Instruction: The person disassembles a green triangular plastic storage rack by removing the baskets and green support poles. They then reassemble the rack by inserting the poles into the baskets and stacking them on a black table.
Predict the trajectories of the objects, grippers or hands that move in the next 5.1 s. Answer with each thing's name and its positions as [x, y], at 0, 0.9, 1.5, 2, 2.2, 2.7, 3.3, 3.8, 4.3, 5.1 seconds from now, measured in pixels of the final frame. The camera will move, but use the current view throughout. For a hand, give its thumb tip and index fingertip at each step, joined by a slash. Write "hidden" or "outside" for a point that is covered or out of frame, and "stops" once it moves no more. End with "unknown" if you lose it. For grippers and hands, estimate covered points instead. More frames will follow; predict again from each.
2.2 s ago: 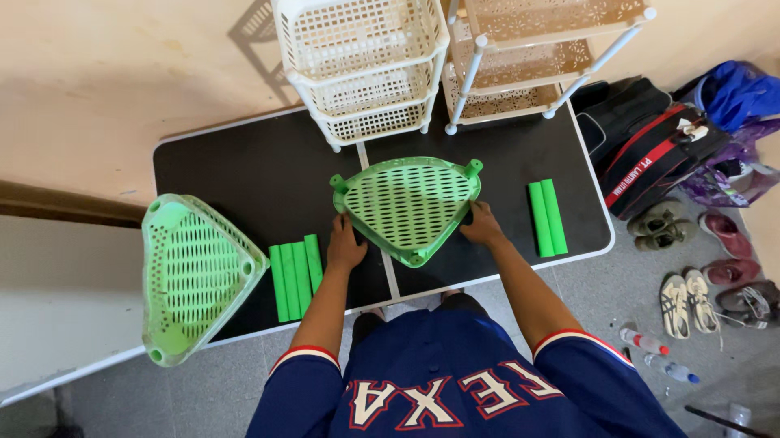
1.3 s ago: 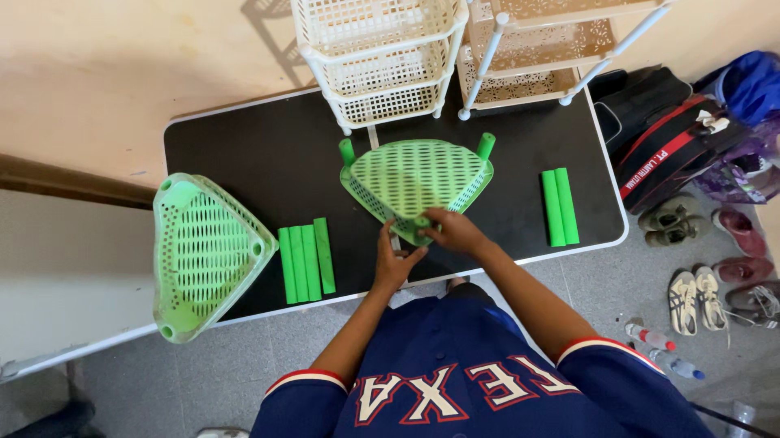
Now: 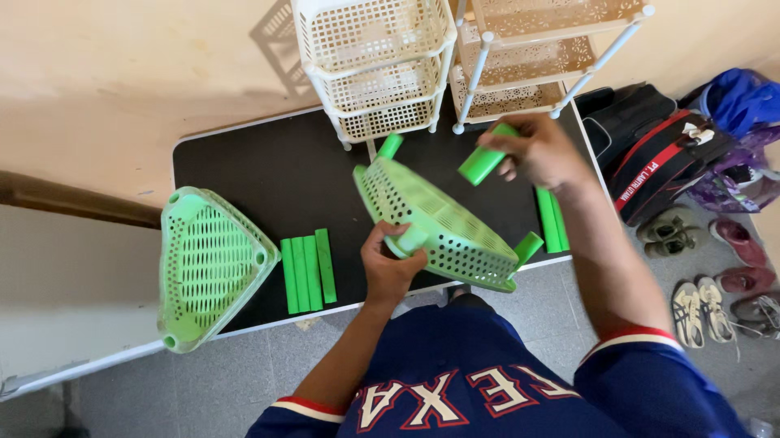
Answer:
green triangular perforated basket: [436, 226] [407, 210] [405, 198] [407, 200] [407, 197] [410, 201] [410, 201] [410, 201] [410, 201] [395, 191]
short green plastic leg: [487, 155] [463, 157] [529, 135] [573, 191] [562, 212] [558, 227] [568, 222] [578, 227] [569, 204] [569, 204]
short green plastic leg: [526, 249] [478, 194] [476, 171] [478, 176] [475, 176] [473, 182] [473, 182] [473, 182] [473, 182] [460, 176]
short green plastic leg: [390, 147] [347, 167] [343, 156] [344, 168] [345, 167] [346, 171] [346, 171] [346, 171] [346, 171] [335, 154]
left hand: [424, 245]/[410, 232] [420, 238]/[399, 226] [411, 245]/[391, 239] [426, 253]/[396, 238] [458, 242]/[448, 237] [532, 228]/[531, 208] [547, 233]/[547, 208] [544, 239]/[545, 211] [520, 225]/[531, 207] [388, 241]/[364, 236]
right hand: [485, 138]/[482, 143] [471, 155]/[476, 149] [536, 139]/[535, 123] [571, 191]/[586, 184] [555, 208]/[569, 204] [552, 229]/[563, 219] [565, 226]/[576, 214] [572, 226]/[585, 219] [555, 205]/[583, 190] [461, 179]/[452, 159]

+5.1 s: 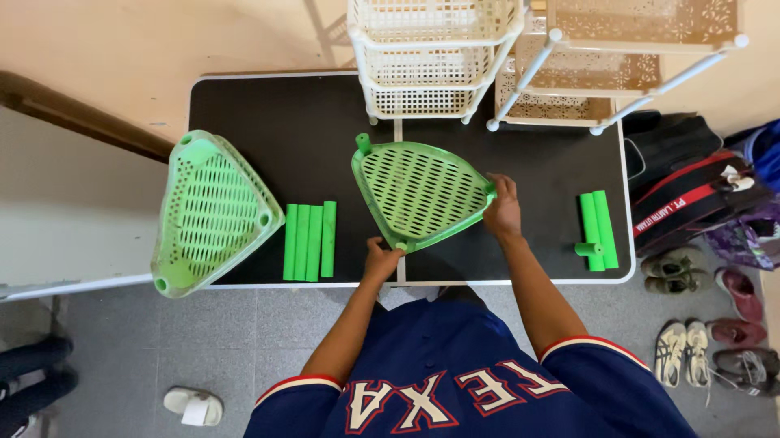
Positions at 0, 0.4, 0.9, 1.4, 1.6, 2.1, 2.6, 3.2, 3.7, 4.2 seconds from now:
green triangular perforated basket: [419, 195] [418, 194] [492, 223] [502, 216] [505, 221] [501, 218] [493, 208] [490, 210] [477, 207] [471, 201]
short green plastic leg: [491, 191] [482, 213] [480, 184] [520, 179] [525, 187] [528, 192] [525, 188] [515, 196] [501, 200] [498, 197]
short green plastic leg: [363, 144] [384, 125] [442, 178] [544, 273] [544, 285] [536, 283] [539, 269] [535, 275] [523, 269] [518, 257]
left hand: [402, 247]/[378, 234] [384, 234]/[364, 221] [479, 232]/[459, 186] [502, 215]/[508, 174] [503, 215]/[514, 178] [497, 216]/[517, 181] [495, 214]/[511, 178] [481, 219]/[502, 179] [472, 223]/[486, 190] [464, 219]/[468, 192]
right hand: [494, 197]/[489, 173] [481, 223]/[478, 204] [485, 173]/[491, 167] [528, 184]/[530, 163] [534, 188]/[534, 169] [538, 196]/[538, 178] [532, 193]/[534, 177] [520, 202]/[521, 184] [503, 208]/[507, 190] [502, 200]/[508, 185]

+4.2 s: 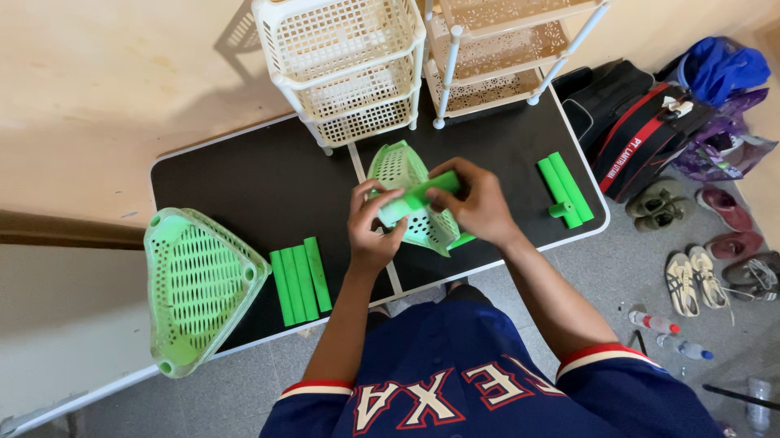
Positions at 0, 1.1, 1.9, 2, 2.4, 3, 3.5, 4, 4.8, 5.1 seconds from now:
green triangular perforated basket: [412, 201] [418, 223] [420, 228] [420, 228] [420, 228] [420, 228] [420, 228] [420, 228] [389, 223] [370, 215]
short green plastic leg: [561, 209] [561, 209] [561, 209] [561, 209] [561, 209] [563, 235] [567, 234] [561, 216] stops
short green plastic leg: [431, 190] [490, 158] [541, 198] [553, 208] [553, 212] [562, 217] [557, 205] stops
short green plastic leg: [461, 240] [356, 263] [520, 209] [520, 209] [520, 209] [520, 209] [520, 209] [520, 209] [458, 225] [413, 199]
left hand: [405, 218]/[399, 192] [366, 260]/[349, 257] [522, 219]/[531, 191] [538, 220]/[554, 191] [545, 219]/[557, 206] [551, 223]/[565, 209] [548, 223]/[564, 202] [498, 182]/[511, 170] [383, 240]/[372, 222] [413, 223]/[396, 199]
right hand: [433, 192]/[435, 177] [501, 158]/[498, 145] [534, 204]/[549, 199] [544, 213]/[559, 208] [564, 236]/[590, 223] [560, 238]/[571, 233] [559, 243]/[578, 228] [583, 224]/[590, 197] [460, 238]/[457, 229] [408, 204]/[417, 195]

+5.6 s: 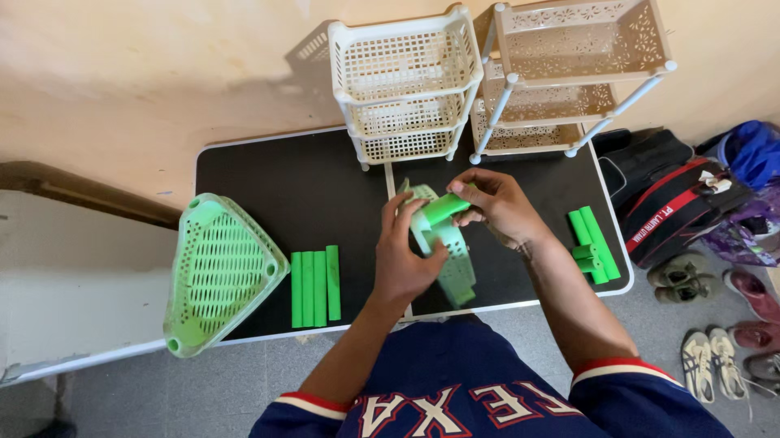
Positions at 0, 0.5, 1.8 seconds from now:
short green plastic leg: [446, 207] [467, 213] [472, 212]
left hand: [437, 244]/[425, 204] [415, 231]/[431, 201] [419, 234]/[439, 203]
right hand: [455, 186]/[449, 191] [458, 224]/[456, 198] [464, 226]/[462, 203]

